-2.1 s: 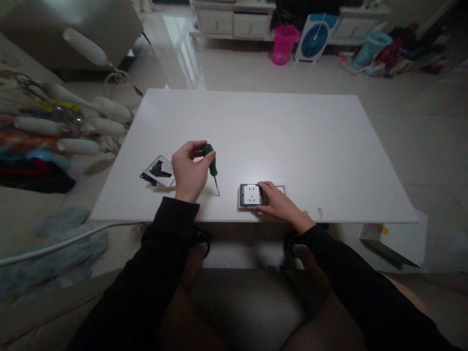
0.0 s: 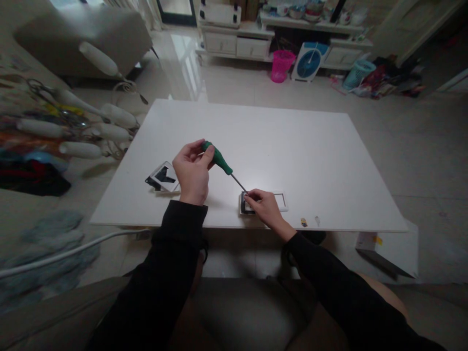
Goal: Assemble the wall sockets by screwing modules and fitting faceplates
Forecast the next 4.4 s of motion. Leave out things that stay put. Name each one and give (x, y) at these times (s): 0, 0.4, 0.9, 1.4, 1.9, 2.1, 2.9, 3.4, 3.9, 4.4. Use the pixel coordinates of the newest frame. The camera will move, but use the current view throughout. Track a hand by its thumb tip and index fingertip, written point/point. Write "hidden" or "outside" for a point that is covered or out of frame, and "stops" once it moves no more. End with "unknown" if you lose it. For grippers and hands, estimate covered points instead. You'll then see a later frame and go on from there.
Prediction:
left hand: (213, 145)/(205, 141) (212, 145)/(204, 140) (211, 144)/(203, 140) (213, 145)/(204, 140) (216, 144)/(206, 139) (225, 150)/(209, 136) (230, 154)/(212, 134) (232, 155)/(216, 133) (237, 157)/(220, 135) (237, 160)/(222, 137)
right hand: (244, 197)/(244, 199) (245, 195)/(244, 199) (245, 195)/(245, 199) (244, 196)/(244, 199) (245, 195)/(245, 201) (244, 196)/(245, 201) (242, 199)/(244, 199) (244, 197)/(244, 199) (242, 198)/(244, 198) (250, 216)/(249, 193)

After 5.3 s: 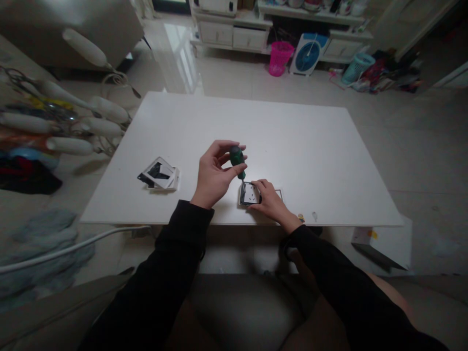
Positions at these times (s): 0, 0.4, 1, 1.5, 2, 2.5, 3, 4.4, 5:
left hand: (246, 168)/(238, 147) (246, 167)/(237, 147) (246, 167)/(238, 149) (249, 172)/(244, 153) (250, 175)/(251, 159) (246, 174)/(256, 158) (245, 173)/(256, 155) (250, 168)/(256, 162) (242, 166)/(247, 160)

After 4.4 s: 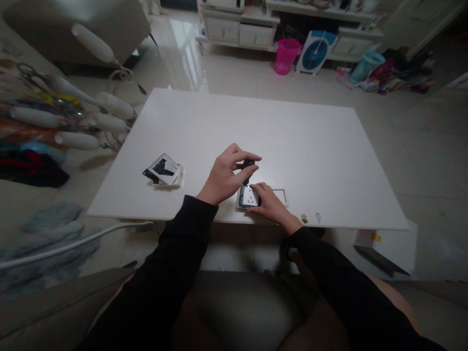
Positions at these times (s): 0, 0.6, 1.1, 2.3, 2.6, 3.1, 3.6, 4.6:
left hand: (255, 167)/(261, 160) (247, 164)/(252, 158) (254, 163)/(258, 156) (251, 160)/(255, 155) (254, 163)/(253, 158) (253, 164)/(253, 159) (254, 164)/(254, 156) (246, 162)/(251, 152)

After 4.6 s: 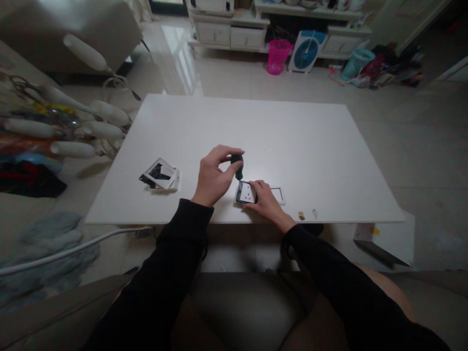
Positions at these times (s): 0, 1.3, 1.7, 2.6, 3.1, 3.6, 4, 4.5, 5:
green-handled screwdriver: (237, 166) (239, 166) (236, 166) (241, 167) (238, 166) (238, 166) (241, 167) (235, 166) (220, 167)
left hand: (239, 163)/(243, 153) (243, 163)/(248, 155) (245, 165)/(246, 158) (240, 164)/(250, 153) (239, 165)/(249, 155) (242, 165)/(244, 154) (235, 162)/(248, 155) (234, 164)/(239, 148) (222, 160)/(224, 149)
right hand: (244, 206)/(245, 183) (244, 206)/(245, 182) (244, 206)/(246, 183) (243, 205)/(245, 183) (243, 206)/(246, 183) (244, 206)/(246, 183) (243, 205)/(246, 183) (244, 206)/(245, 183) (253, 204)/(253, 179)

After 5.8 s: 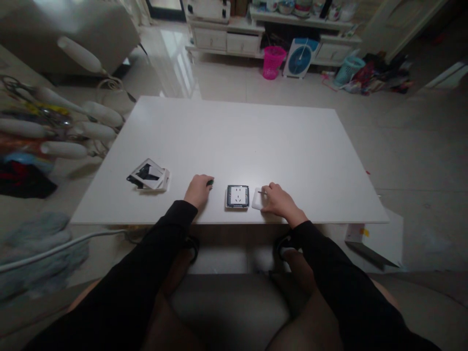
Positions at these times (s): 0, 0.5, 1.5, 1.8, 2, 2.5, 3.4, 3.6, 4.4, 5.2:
green-handled screwdriver: (209, 183) (211, 182) (195, 194) stops
white faceplate frame: (260, 199) (263, 193) (238, 192) (240, 192) (239, 194) (236, 192) (235, 192) (236, 194) (237, 196) (232, 194)
left hand: (211, 186)/(215, 180) (208, 189)/(213, 179) (237, 195)/(233, 189) (235, 191)/(235, 190) (233, 189)/(236, 187) (238, 191)/(237, 184) (234, 190)/(232, 180) (234, 194)/(229, 184) (234, 196)/(232, 191) (235, 180)/(233, 180)
right hand: (265, 207)/(263, 194) (265, 201)/(266, 186) (250, 192)/(253, 185) (251, 188)/(254, 183) (252, 187)/(253, 185) (249, 190)/(254, 179) (247, 187)/(251, 183) (246, 196)/(249, 190) (244, 197)/(246, 191) (247, 182)/(247, 180)

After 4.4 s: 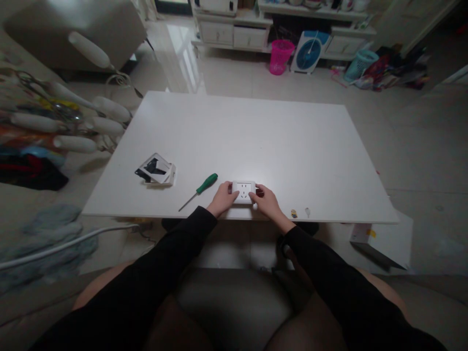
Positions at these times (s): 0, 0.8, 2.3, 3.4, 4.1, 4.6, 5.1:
socket module with back box: (244, 192) (243, 187) (242, 189) (253, 181) (251, 183) (248, 170) (248, 170)
white faceplate frame: (244, 191) (246, 187) (246, 188) (256, 181) (253, 183) (252, 178) (251, 179)
left hand: (239, 192)/(237, 187) (241, 176)/(239, 175) (242, 175)/(239, 176) (249, 182)/(245, 168) (249, 181)/(242, 165) (252, 187)/(238, 171) (248, 187)/(236, 169)
right hand: (250, 193)/(251, 187) (253, 177)/(253, 176) (255, 175)/(257, 176) (269, 169)/(268, 172) (271, 170)/(266, 170) (262, 182)/(273, 174) (256, 183)/(268, 176)

